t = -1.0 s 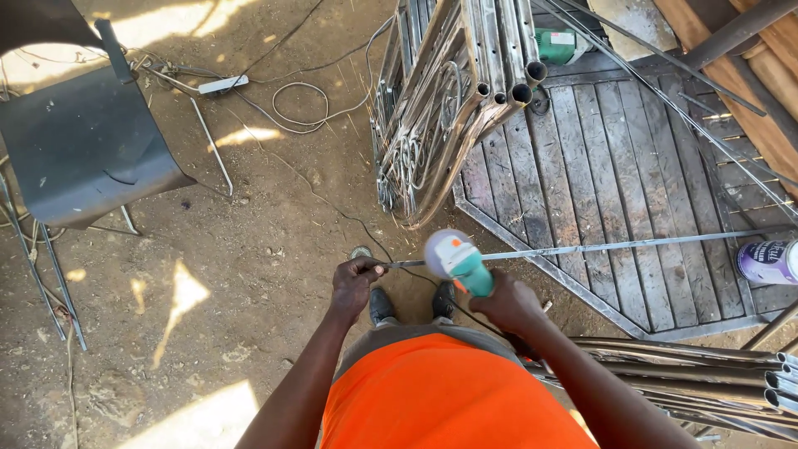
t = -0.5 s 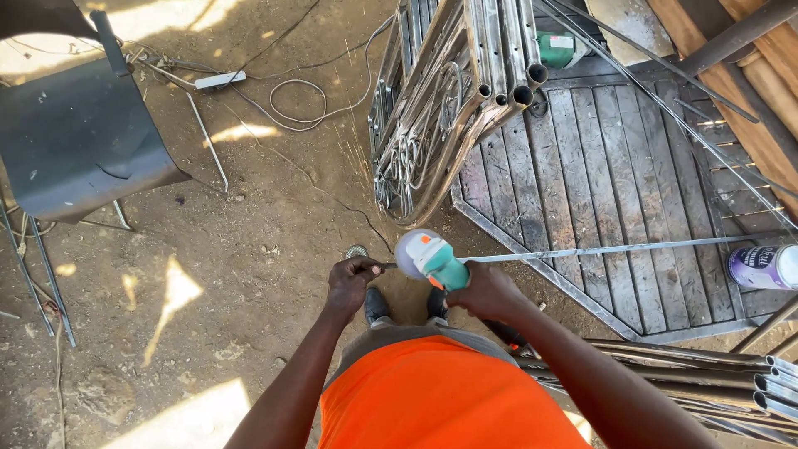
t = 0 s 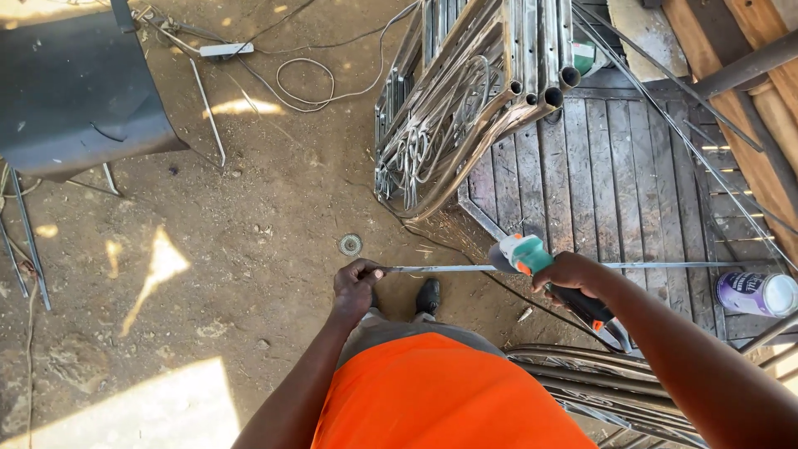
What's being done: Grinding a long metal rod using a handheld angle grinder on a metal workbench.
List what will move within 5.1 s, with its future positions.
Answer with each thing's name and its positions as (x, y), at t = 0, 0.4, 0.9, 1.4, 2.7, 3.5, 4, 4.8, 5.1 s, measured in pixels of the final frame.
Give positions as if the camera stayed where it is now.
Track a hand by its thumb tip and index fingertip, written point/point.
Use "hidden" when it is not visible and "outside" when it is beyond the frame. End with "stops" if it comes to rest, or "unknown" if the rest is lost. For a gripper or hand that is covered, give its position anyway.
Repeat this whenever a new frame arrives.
teal angle grinder: (546, 266) (490, 258) (453, 260) (454, 267) (513, 275) (511, 256) (511, 271) (541, 284) (580, 290)
right hand: (530, 292)/(540, 288) (484, 286)/(491, 274) (450, 282)/(459, 266) (450, 292)/(458, 279) (506, 302)/(518, 291) (506, 280)/(519, 272) (505, 301)/(517, 291) (524, 307)/(546, 295) (554, 304)/(575, 300)

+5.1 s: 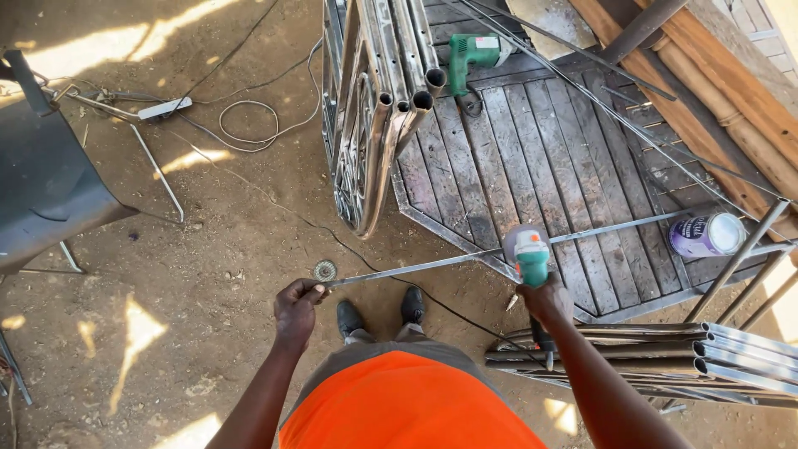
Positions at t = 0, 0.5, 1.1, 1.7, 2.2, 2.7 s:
teal angle grinder: (534, 269) (481, 278) (501, 269) (591, 248) (552, 249) (487, 254)
long thin metal rod: (511, 248) (516, 238) (521, 234) (524, 231) (516, 230) (517, 231)
left hand: (323, 287)/(326, 285) (321, 274)/(324, 273) (319, 264)/(322, 264) stops
right hand: (511, 288)/(532, 280) (473, 305)/(489, 288) (498, 292)/(512, 275) (566, 264)/(589, 259) (539, 269)/(556, 258) (489, 280)/(496, 260)

